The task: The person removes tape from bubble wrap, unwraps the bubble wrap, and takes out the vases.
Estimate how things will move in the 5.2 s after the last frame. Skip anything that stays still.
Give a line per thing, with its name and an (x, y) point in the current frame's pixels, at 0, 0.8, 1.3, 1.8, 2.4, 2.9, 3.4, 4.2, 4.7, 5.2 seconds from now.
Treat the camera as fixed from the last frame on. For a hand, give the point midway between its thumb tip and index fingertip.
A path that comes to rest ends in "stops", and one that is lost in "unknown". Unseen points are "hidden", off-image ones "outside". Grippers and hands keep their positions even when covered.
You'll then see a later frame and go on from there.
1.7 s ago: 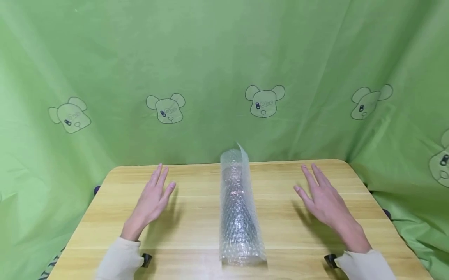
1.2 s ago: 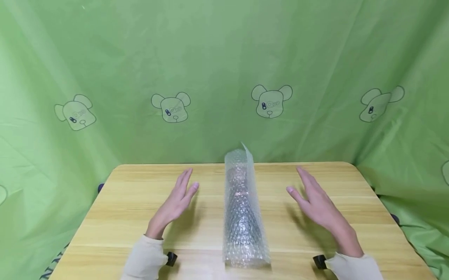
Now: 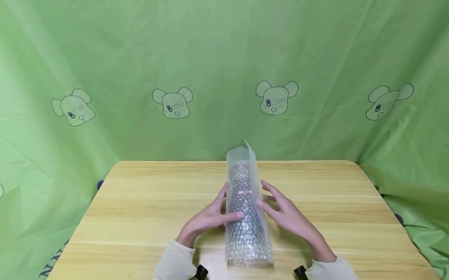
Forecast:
strip of clear tape: (243, 192) (243, 192) (243, 192) (243, 192) (240, 191) (240, 193) (240, 193) (245, 192) (250, 193) (264, 195)
right hand: (270, 190) (267, 193) (270, 189) (260, 183) (249, 191) (250, 194) (250, 195) (254, 194) (262, 193) (275, 196)

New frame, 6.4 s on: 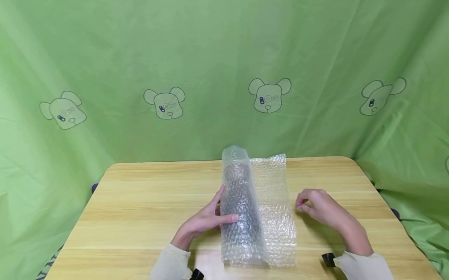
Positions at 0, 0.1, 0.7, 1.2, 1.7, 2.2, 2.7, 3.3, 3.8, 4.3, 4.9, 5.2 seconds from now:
clear bubble wrap sheet: (253, 210) (253, 210) (253, 210) (253, 211) (253, 211) (253, 210) (253, 209) (253, 210) (253, 207) (252, 208) (251, 209) (244, 210)
right hand: (307, 208) (307, 209) (306, 213) (304, 189) (279, 207) (279, 215) (279, 215) (279, 215) (281, 216) (278, 218) unknown

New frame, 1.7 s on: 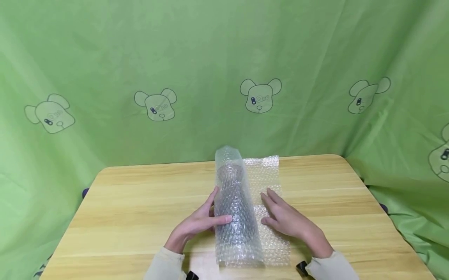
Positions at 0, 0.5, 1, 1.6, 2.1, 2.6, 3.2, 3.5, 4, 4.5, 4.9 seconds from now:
clear bubble wrap sheet: (247, 210) (247, 209) (247, 208) (247, 210) (247, 207) (247, 207) (245, 209) (239, 210) (226, 210) (221, 210) (217, 211)
left hand: (233, 199) (232, 200) (231, 197) (263, 214) (261, 221) (257, 213) (234, 205) (213, 201) (189, 200) (167, 187) (163, 202)
right hand: (273, 206) (273, 214) (273, 214) (273, 213) (275, 214) (271, 216) unknown

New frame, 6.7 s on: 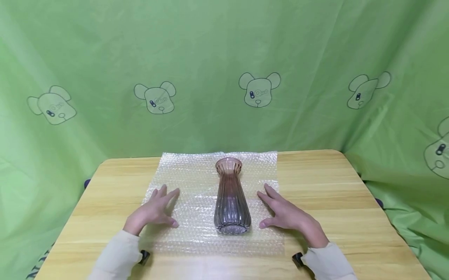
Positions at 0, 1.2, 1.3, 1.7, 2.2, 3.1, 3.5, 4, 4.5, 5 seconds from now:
clear bubble wrap sheet: (212, 202) (211, 201) (211, 201) (211, 201) (211, 201) (213, 202) (216, 209) (218, 216) (221, 219) (221, 221)
ribbed tinted glass vase: (231, 198) (231, 198) (231, 198) (231, 198) (231, 197) (228, 189) (219, 168) (216, 144) (217, 141) (222, 138)
left hand: (189, 206) (201, 192) (204, 188) (217, 183) (236, 182) (240, 185) (228, 165) (227, 144) (227, 141) (231, 139)

